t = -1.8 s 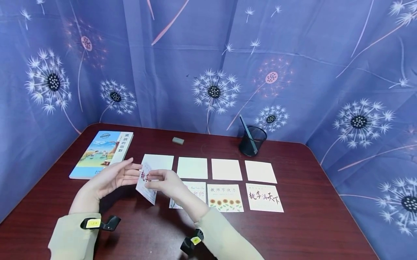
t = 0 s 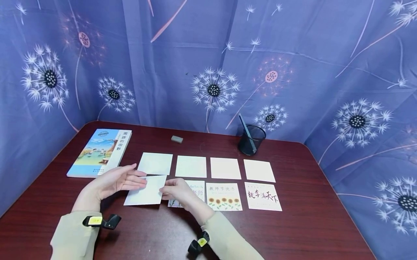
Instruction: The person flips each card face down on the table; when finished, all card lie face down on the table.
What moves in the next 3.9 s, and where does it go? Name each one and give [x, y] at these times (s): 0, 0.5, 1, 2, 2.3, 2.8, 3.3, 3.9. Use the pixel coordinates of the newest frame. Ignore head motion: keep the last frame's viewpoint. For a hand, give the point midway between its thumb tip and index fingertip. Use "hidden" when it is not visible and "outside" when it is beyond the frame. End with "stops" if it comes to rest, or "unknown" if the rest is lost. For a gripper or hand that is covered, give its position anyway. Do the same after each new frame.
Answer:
left hand: [143, 170] [143, 171] [144, 172] [162, 170] [168, 173] [169, 175] [170, 175] [175, 179]
right hand: [162, 188] [167, 186] [169, 186] [203, 180] [205, 183] stops

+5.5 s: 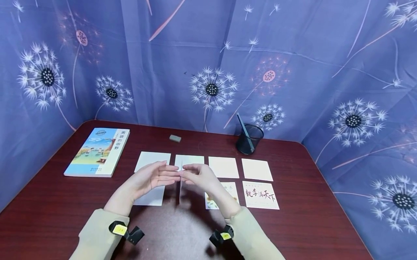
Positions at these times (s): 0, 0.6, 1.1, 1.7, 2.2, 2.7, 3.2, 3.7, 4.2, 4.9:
white card with pink flowers: [180, 185] [182, 179] [184, 182] [185, 190] stops
left hand: [173, 166] [176, 166] [178, 169] [179, 177] [179, 179] [179, 179] [187, 177] [200, 180] stops
right hand: [183, 170] [188, 171] [197, 176] [202, 187] [205, 188] [207, 187] [221, 182] [238, 183] stops

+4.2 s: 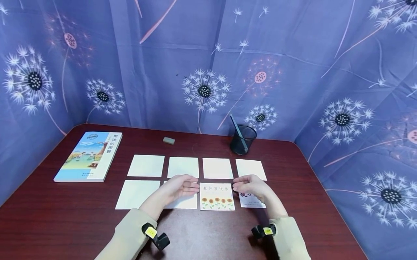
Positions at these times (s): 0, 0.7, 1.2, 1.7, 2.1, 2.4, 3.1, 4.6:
white card with sunflowers: [217, 196] [217, 196] [217, 195] [217, 197] [217, 197] [214, 191] [216, 189] [219, 184]
left hand: [197, 180] [197, 181] [198, 180] [202, 187] [202, 187] [201, 182] [203, 177] [213, 170]
right hand: [236, 185] [233, 186] [233, 186] [233, 186] [232, 185] [223, 183] [216, 181] [231, 177]

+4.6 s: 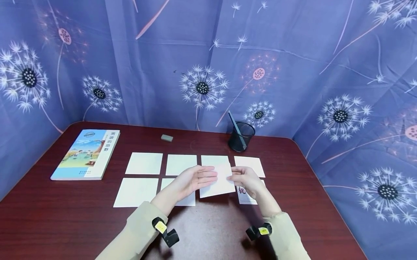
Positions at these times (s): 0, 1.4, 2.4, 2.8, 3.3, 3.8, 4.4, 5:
white card with sunflowers: [217, 181] [219, 190] stops
left hand: [211, 168] [208, 178] [220, 176] [233, 175] [235, 176] stops
right hand: [229, 174] [236, 185] [255, 180] [265, 180] [270, 181] stops

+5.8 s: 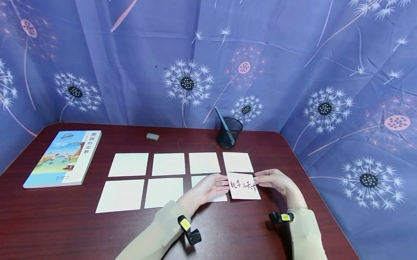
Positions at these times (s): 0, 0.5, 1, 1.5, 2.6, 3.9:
white card with dark red calligraphy: [243, 186] [241, 185] [239, 182] [240, 180] [241, 171] [244, 184]
left hand: [227, 179] [232, 176] [231, 173] [232, 170] [238, 162] [231, 178]
right hand: [258, 177] [254, 177] [244, 173] [242, 171] [249, 163] [257, 181]

